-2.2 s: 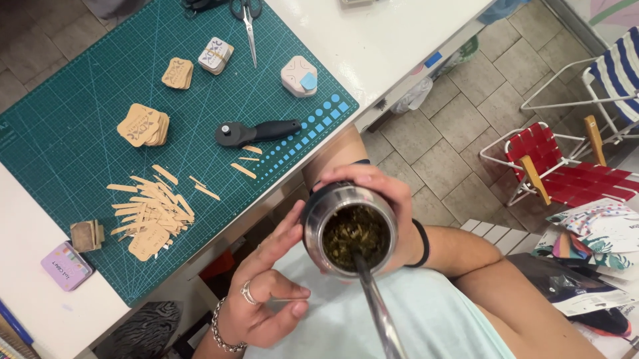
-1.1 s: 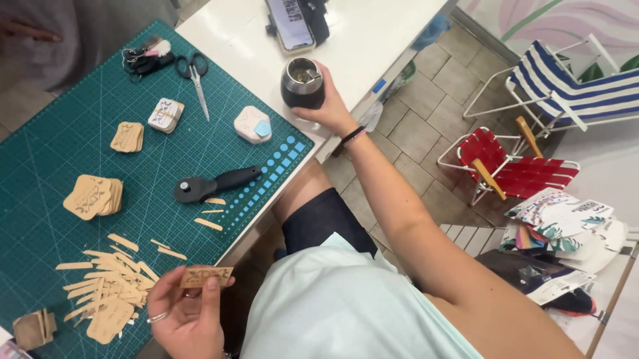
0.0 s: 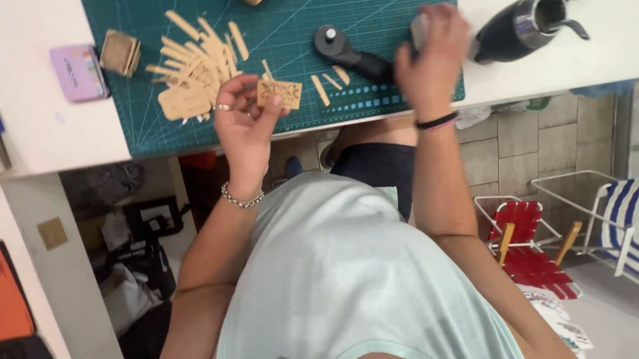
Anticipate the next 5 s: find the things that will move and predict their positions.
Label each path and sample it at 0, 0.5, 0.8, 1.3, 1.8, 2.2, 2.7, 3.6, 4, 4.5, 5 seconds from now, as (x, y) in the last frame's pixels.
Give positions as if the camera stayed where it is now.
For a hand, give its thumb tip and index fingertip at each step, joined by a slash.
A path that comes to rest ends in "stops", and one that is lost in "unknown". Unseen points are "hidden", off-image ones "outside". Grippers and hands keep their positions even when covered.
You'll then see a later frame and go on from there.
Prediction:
white corner punch with blue button: (427, 32) (387, 24) (310, 51) (287, 63) (305, 46) (289, 64) (297, 52) (292, 73) (293, 60) (278, 69) (327, 42)
printed kraft paper tag: (280, 95) (282, 95) (278, 90) (255, 87) (248, 85) (261, 91) (259, 91) (257, 92) (244, 89) (249, 93) (261, 89)
left hand: (277, 97)/(258, 82) (280, 96)/(257, 82) (277, 92)/(255, 79) (256, 89)/(234, 77) (252, 92)/(235, 83) (264, 91)/(245, 84) (260, 90)/(243, 65) (255, 93)/(234, 102) (243, 93)/(228, 96) (258, 97)/(243, 98) (261, 85)/(245, 73)
right hand: (406, 50)/(423, 13) (377, 51)/(415, 1) (306, 89)/(330, 22) (302, 86)/(300, 29) (319, 71)/(316, 27) (301, 92)/(302, 36) (311, 79)/(312, 32) (297, 96)/(304, 59) (306, 86)/(306, 39) (289, 97)/(290, 52) (336, 68)/(341, 26)

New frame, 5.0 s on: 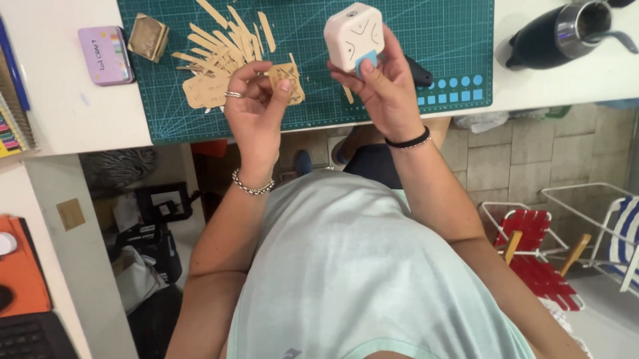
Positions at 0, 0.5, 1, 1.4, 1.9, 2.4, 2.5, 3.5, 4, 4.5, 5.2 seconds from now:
white corner punch with blue button: (354, 39) (321, 53) (328, 43) (317, 57) (378, 26) (441, 14) (446, 14) (440, 29) stops
printed kraft paper tag: (286, 84) (297, 79) (291, 79) (294, 87) (290, 78) outside outside hidden hidden hidden hidden
printed kraft paper tag: hidden hidden hidden hidden hidden hidden hidden outside outside (239, 21) (339, 83)
black rotary cutter: (415, 72) (415, 72) (415, 72) (415, 72) (415, 72) (415, 72) (415, 72) (415, 72) (415, 72) (415, 72) (394, 49)
left hand: (286, 80)/(271, 66) (301, 75)/(279, 62) (293, 76)/(276, 61) (296, 83)/(269, 75) (294, 73)/(289, 49) outside outside outside unknown
right hand: (362, 66)/(370, 23) (331, 79)/(334, 25) (340, 71)/(343, 25) (330, 81)/(330, 27) (383, 49)/(401, 5) (445, 25)/outside (449, 24)/outside (435, 47)/(439, 41) (342, 113)/(367, 74) (244, 104)/(257, 43) (414, 65)/(413, 46)

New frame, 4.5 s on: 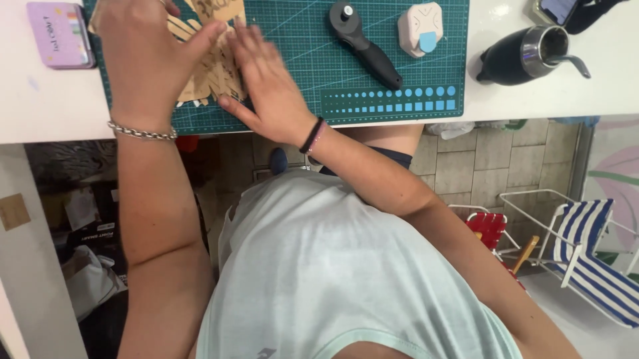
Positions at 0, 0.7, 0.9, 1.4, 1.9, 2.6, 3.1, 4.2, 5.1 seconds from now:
printed kraft paper tag: (218, 10) (320, 83) (323, 83) (324, 86) (322, 87) (322, 85) (320, 84) (323, 84) (312, 89)
black rotary cutter: (365, 48) (392, 53) (388, 84) (363, 112) (357, 112) (354, 108) (354, 105) (352, 91) (373, 73)
right hand: (221, 98)/(237, 35) (395, 70)/(395, 51) (384, 99)/(391, 92) (361, 125)/(370, 112) (353, 127)/(367, 115) (353, 127)/(373, 112) (354, 126)/(370, 117) (350, 116)/(369, 101) (365, 90)/(383, 87)

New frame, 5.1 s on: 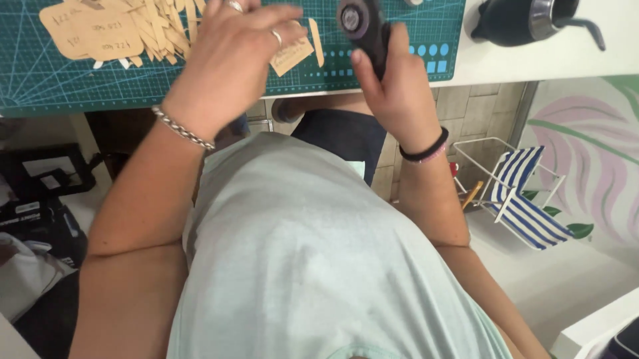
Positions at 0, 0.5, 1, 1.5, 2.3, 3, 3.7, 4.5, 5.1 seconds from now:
black rotary cutter: (370, 36) (351, 81) (350, 76) (351, 74) (329, 93) (323, 94) (322, 88) (314, 70) (308, 54)
left hand: (269, 40)/(304, 32) (290, 67)/(279, 34) (257, 42)/(264, 16) (251, 43)/(290, 34) (283, 80)/(270, 42) (285, 78)/(271, 41) (283, 78)/(271, 40) (280, 80)/(270, 37) (276, 80)/(269, 42)
right hand: (357, 56)/(378, 51) (343, 91)/(356, 90) (342, 90)/(358, 87) (343, 91)/(360, 87) (327, 107)/(343, 105) (321, 110)/(340, 107) (337, 112)/(349, 102) (346, 97)/(347, 89) (341, 87)/(342, 75)

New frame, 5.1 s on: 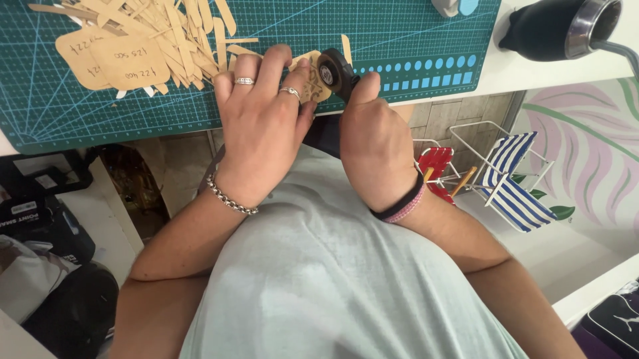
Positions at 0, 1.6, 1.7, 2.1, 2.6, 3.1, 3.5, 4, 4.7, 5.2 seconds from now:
white corner punch with blue button: (454, 7) hidden outside (322, 11) (295, 19) (316, 46) (309, 41) (306, 59) (301, 35) (300, 74)
printed kraft paper tag: (313, 77) (312, 90) (313, 91) (291, 89) (267, 106) (259, 113) (260, 114) (260, 118) (251, 109) (245, 114)
black rotary cutter: (344, 80) (432, 117) stops
left hand: (307, 102)/(304, 66) (303, 96)/(296, 76) (304, 96)/(288, 86) (283, 103)/(264, 84) (273, 114)/(253, 88) (258, 107)/(213, 114) (262, 102)/(213, 115) (265, 108)/(220, 118) (265, 113)/(226, 112) (263, 113)/(219, 115)

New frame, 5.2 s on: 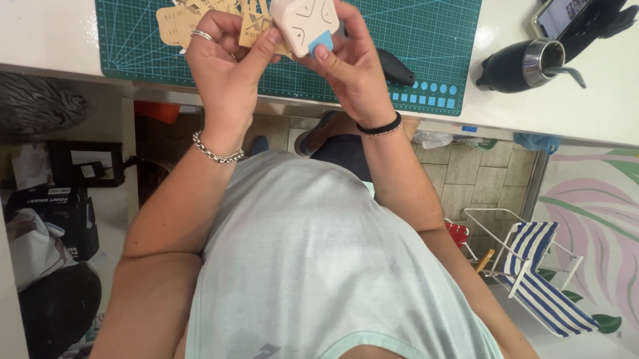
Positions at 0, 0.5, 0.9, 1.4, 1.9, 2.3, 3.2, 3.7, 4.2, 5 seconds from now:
white corner punch with blue button: (305, 24) (337, 16) (323, 21) (329, 19) (321, 24) (334, 17) (323, 13) (286, 21) hidden hidden
printed kraft paper tag: (264, 34) (261, 33) (259, 35) (281, 30) (284, 42) (270, 30) (256, 26) (259, 10) (314, 15) (382, 5)
left hand: (275, 32)/(247, 34) (266, 34)/(237, 36) (267, 34)/(260, 25) (282, 41)/(266, 25) (288, 50)/(278, 41) (273, 35)/(263, 13) (256, 27)/(248, 11) (280, 22)/outside (331, 42)/outside (374, 16)/outside
right hand: (317, 54)/(324, 9) (343, 37)/outside (333, 49)/(352, 1) (339, 46)/outside (320, 47)/(338, 16) (341, 35)/outside (333, 25)/(336, 6) (303, 34)/(308, 10) (337, 27)/(336, 36) (400, 23)/(395, 25)

